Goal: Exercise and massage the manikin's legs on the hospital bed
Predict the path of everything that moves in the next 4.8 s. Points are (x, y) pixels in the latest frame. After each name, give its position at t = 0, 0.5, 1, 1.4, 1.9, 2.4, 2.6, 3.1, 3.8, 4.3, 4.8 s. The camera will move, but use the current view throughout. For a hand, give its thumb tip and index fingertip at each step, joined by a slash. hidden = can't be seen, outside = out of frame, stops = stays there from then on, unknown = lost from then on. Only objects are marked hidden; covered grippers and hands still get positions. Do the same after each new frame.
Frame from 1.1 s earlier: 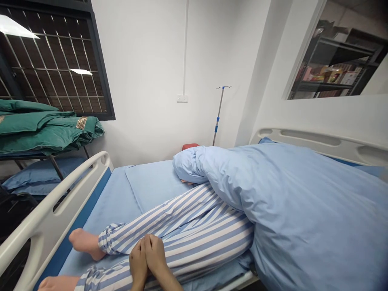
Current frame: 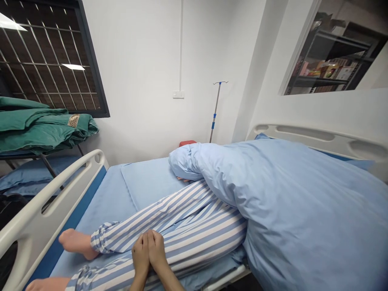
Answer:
left hand: (147, 234)/(151, 241) (152, 236)/(155, 243) (160, 229)/(162, 240) (161, 232)/(164, 241) (167, 226)/(169, 236) (170, 230)/(174, 233) (174, 230)/(176, 236) (182, 222)/(186, 229) (185, 225)/(188, 231) (192, 226)/(195, 228) (191, 225)/(195, 229)
right hand: (150, 230)/(146, 243) (157, 231)/(154, 243) (164, 225)/(162, 237) (165, 225)/(164, 237) (171, 224)/(169, 236) (175, 221)/(173, 232) (179, 223)/(177, 233) (186, 220)/(186, 231) (190, 221)/(188, 231) (195, 218)/(197, 229) (194, 220)/(197, 230)

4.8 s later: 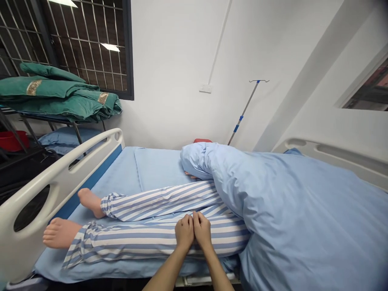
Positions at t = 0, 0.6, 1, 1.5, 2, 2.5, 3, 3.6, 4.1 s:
manikin leg in striped pajamas: (162, 200) (162, 200) (162, 200) (162, 200) (162, 200) (151, 201) stops
left hand: (190, 218)/(192, 223) (144, 219)/(143, 230) (68, 209)/(65, 220) (72, 203)/(68, 213) (76, 207)/(71, 215) (77, 208)/(72, 216) (78, 208)/(72, 218) (80, 209)/(74, 216) (76, 212)/(74, 217)
right hand: (194, 214)/(194, 224) (192, 218)/(193, 227) (190, 218)/(192, 228) (188, 217)/(190, 226) (131, 213)/(133, 211) (80, 212)/(95, 198) (87, 210)/(99, 202) (84, 214)/(97, 203) (85, 219)/(97, 205)

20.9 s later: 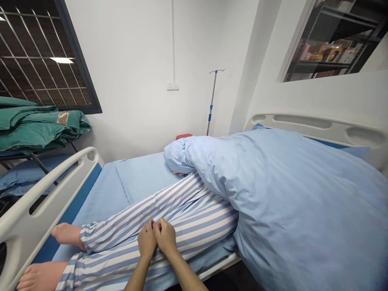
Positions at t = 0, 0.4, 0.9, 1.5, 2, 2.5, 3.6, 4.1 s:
manikin leg in striped pajamas: (147, 209) (147, 209) (147, 209) (148, 209) (149, 204) (152, 187) (157, 172) (149, 189)
left hand: (154, 225)/(155, 226) (155, 225)/(155, 227) (153, 226)/(155, 227) (126, 221)/(126, 201) (120, 220)/(124, 204) (121, 208)/(123, 192) (135, 200)/(134, 187) (117, 207)/(122, 189)
right hand: (159, 223)/(158, 229) (159, 224)/(157, 229) (158, 225)/(157, 230) (159, 220)/(161, 218) (158, 222)/(157, 220) (156, 201)/(156, 196) (163, 191)/(164, 179) unknown

